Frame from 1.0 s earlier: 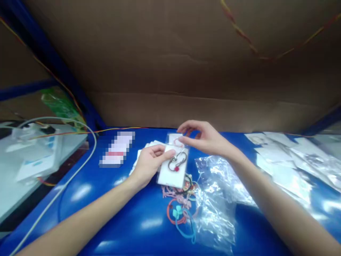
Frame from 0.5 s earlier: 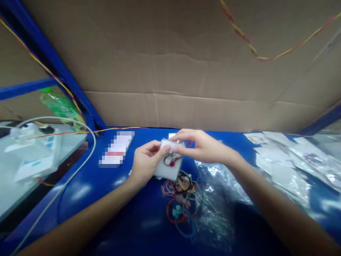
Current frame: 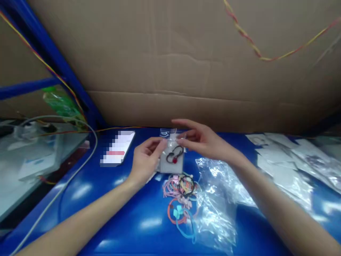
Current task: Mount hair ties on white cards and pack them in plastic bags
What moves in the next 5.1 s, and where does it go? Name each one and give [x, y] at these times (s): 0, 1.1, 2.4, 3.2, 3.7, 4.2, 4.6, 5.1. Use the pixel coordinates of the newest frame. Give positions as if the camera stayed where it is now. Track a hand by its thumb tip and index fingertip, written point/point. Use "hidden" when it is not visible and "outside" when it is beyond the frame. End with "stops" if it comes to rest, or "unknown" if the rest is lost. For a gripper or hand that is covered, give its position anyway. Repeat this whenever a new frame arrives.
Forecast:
bagged card with red-bead hair tie: [172, 156] [170, 151] [197, 142] [180, 144] [184, 148] stops
clear plastic bag: hidden hidden hidden hidden hidden [211, 178] [206, 164] [180, 146]
left hand: [168, 142]/[167, 143] [165, 139]/[165, 139] [177, 165]/[182, 164] [160, 171]/[165, 151] [159, 166]/[161, 152] [157, 155]/[159, 151] [161, 157]/[164, 147] [172, 171]/[176, 156]
right hand: [179, 143]/[172, 122] [179, 140]/[176, 140] [198, 132]/[197, 134] [182, 151]/[184, 133] [186, 153]/[185, 147] [206, 177]/[203, 172] [211, 149]/[215, 150] [193, 131]/[197, 131]

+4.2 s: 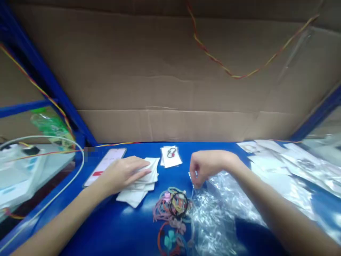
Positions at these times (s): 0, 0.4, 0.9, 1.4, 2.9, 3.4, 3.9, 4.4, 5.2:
clear plastic bag: [205, 192] [196, 177] [168, 159] [170, 162] [134, 147] [124, 142] [143, 166] [148, 181] [149, 188]
white card: hidden hidden hidden hidden [146, 172] [144, 171] [178, 142] [177, 143] [144, 146]
left hand: [147, 171]/[150, 167] [151, 172]/[154, 161] [161, 188]/[165, 170] [162, 186]/[168, 186] [134, 150]/[128, 151] [120, 142]/[111, 142] [144, 156]/[143, 150] [152, 165]/[152, 161] [147, 160]/[151, 160]
right hand: [199, 192]/[197, 186] [200, 160]/[203, 160] [180, 142]/[184, 142] [174, 154]/[173, 140] [152, 191]/[153, 188] [154, 174]/[152, 176] [180, 135]/[179, 130] [182, 132]/[178, 131] [169, 171]/[154, 144]

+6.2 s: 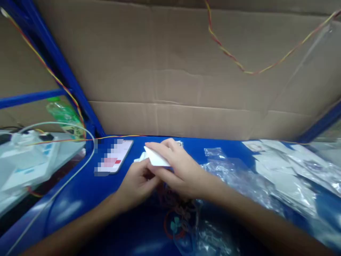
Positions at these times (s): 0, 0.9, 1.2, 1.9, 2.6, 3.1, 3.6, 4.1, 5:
clear plastic bag: [159, 186] [161, 185] [162, 185] [161, 181] [162, 182] [166, 167] [171, 162] [162, 181] [169, 193]
white card: [157, 157] [174, 142] [176, 140] [174, 144] [172, 146] [171, 147] [172, 152] [165, 175] [170, 191]
left hand: [166, 173]/[165, 174] [173, 171]/[171, 169] [172, 171]/[171, 170] [174, 168]/[173, 167] [175, 170]/[174, 168] [173, 166]/[171, 152] [177, 155]/[173, 145] [172, 164]/[168, 154] [170, 168]/[168, 164]
right hand: [151, 168]/[145, 146] [178, 135]/[178, 131] [181, 132]/[181, 127] [178, 138]/[179, 131] [176, 139]/[175, 131] [176, 139]/[173, 131] [177, 140]/[174, 135] [177, 169]/[175, 159] [176, 177]/[176, 163]

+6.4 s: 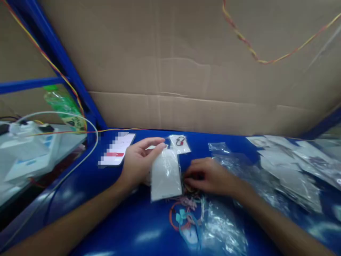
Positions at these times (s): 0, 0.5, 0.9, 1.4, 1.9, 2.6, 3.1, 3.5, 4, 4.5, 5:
clear plastic bag: [166, 173] [167, 177] [174, 189] [176, 204] [175, 203] [174, 193] [170, 189] [172, 193] [169, 186] [176, 177] [177, 182]
white card: [166, 174] [167, 179] [174, 192] [176, 208] [175, 206] [174, 196] [170, 192] [172, 196] [169, 188] [176, 178] [177, 184]
black hair tie with white bead: [188, 183] [191, 167] [198, 149] [190, 159] [188, 167] [182, 163] [180, 164] [181, 166] [180, 160] [173, 146] [170, 154]
left hand: [168, 146]/[165, 143] [170, 149]/[167, 146] [177, 157]/[175, 154] [185, 170]/[186, 169] [184, 168]/[186, 167] [179, 160]/[178, 160] [177, 161]/[178, 161] [181, 171]/[180, 166] [179, 161]/[173, 161] [173, 152]/[166, 153] [172, 154]/[165, 155]
right hand: [186, 183]/[184, 182] [193, 160]/[196, 165] [201, 143]/[203, 149] [191, 157]/[186, 150] [188, 162]/[186, 163] [185, 173]/[182, 156] [186, 168]/[184, 164] [186, 166]/[185, 160] [187, 164]/[191, 155] [179, 173]/[186, 189] [180, 172]/[182, 185]

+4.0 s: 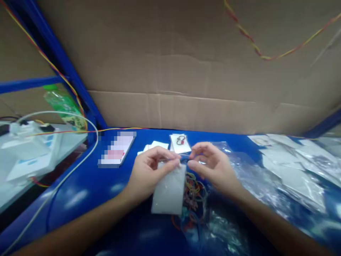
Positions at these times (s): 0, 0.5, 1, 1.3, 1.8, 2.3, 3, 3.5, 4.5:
clear plastic bag: [169, 186] [177, 177] [178, 182] [177, 181] [179, 178] [181, 175] [180, 177] [178, 178] [177, 180]
white card: [169, 188] [177, 179] [178, 184] [177, 183] [179, 179] [181, 177] [180, 179] [178, 180] [177, 182]
black hair tie with white bead: [181, 160] [173, 146] [171, 154] [171, 153] [169, 150] [174, 152] [173, 158] [174, 167] [172, 173]
left hand: [179, 161]/[173, 161] [174, 152]/[167, 153] [173, 154]/[166, 155] [172, 154]/[165, 154] [173, 155]/[165, 144] [173, 151]/[176, 155] [172, 155]/[171, 153] [173, 154]/[167, 156] [173, 158]/[169, 158]
right hand: [188, 165]/[192, 154] [180, 173]/[187, 189] [181, 172]/[183, 185] [181, 170]/[182, 185] [182, 167]/[176, 173] [184, 166]/[177, 170] [183, 165]/[176, 172] [184, 165]/[175, 174] [179, 174]/[175, 166]

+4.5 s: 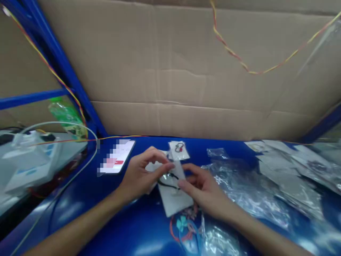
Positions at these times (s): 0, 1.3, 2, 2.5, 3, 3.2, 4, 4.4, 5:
clear plastic bag: [174, 188] [181, 184] [181, 186] [176, 179] [192, 139] [181, 148] stops
white card: [174, 190] [181, 184] [181, 187] [176, 179] [192, 140] [181, 148] stops
black hair tie with white bead: [170, 181] [182, 175] [182, 175] [176, 169] [193, 133] [181, 143] [183, 146] stops
clear plastic bag: hidden hidden hidden hidden hidden [225, 236] [225, 234] [214, 215] [195, 173]
left hand: [171, 166]/[167, 167] [175, 165]/[176, 161] [176, 163]/[172, 168] [173, 157]/[167, 161] [169, 165]/[169, 168] [180, 192]/[178, 187] [188, 201]/[187, 196] [187, 199]/[192, 189] [176, 173]/[172, 187]
right hand: [177, 182]/[173, 174] [190, 166]/[187, 159] [188, 166]/[184, 170] [183, 171]/[180, 173] [199, 135]/[197, 139] [186, 143]/[188, 149] [214, 221]/[209, 197] [219, 196]/[220, 190] [215, 164]/[218, 167]

